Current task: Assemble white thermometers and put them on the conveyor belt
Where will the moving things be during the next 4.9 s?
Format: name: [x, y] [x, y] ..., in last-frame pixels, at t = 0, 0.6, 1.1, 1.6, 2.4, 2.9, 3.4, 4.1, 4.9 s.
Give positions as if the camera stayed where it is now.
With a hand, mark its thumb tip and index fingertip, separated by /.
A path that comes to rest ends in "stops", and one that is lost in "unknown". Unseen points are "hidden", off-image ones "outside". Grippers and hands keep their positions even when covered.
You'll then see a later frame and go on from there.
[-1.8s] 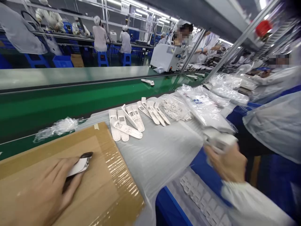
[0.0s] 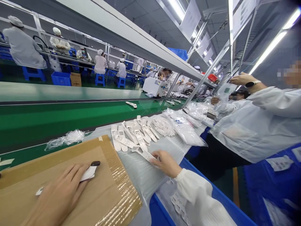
white thermometer body with green circuit board: hidden [19, 173] outside outside [41, 162] [36, 148] [25, 146] [50, 150] outside
white plastic thermometer cover: [147, 156] [145, 155] [143, 155] [143, 155] [154, 149] [52, 142] [52, 148] [67, 154] hidden
right hand: [152, 159]/[153, 160] [138, 140]/[138, 139] [63, 153]/[65, 159] [67, 141]/[64, 143] [158, 151]/[162, 154] [65, 143]/[72, 138] [71, 144]/[72, 138] [87, 130]/[79, 141] [72, 143]/[73, 142]

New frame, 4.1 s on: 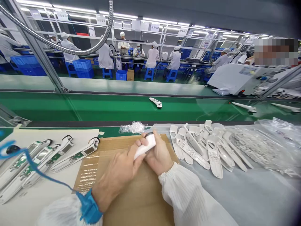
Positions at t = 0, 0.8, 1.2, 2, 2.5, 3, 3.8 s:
white thermometer body with green circuit board: [142, 147] [99, 123] [91, 108] [34, 112] stops
white thermometer body with green circuit board: [156, 102] [156, 102] [156, 102] [122, 103] [119, 141] [112, 138] [107, 134]
left hand: [141, 155]/[139, 146] [110, 122]/[108, 119] [102, 111]/[101, 109] [113, 135]/[115, 129] [126, 142]/[129, 141] [120, 138]/[124, 141] [113, 130]/[117, 137]
right hand: [154, 126]/[146, 136] [139, 134]/[137, 133] [144, 127]/[143, 126] [131, 103]/[130, 101] [134, 134]/[132, 131] [129, 131]/[129, 136] [179, 134]/[174, 131]

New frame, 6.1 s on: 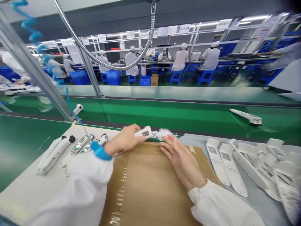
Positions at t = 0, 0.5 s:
white thermometer body with green circuit board: [140, 134] [125, 109]
left hand: [146, 137]/[142, 132] [124, 123]/[121, 125]
right hand: [173, 138]/[168, 135] [167, 142]/[163, 141]

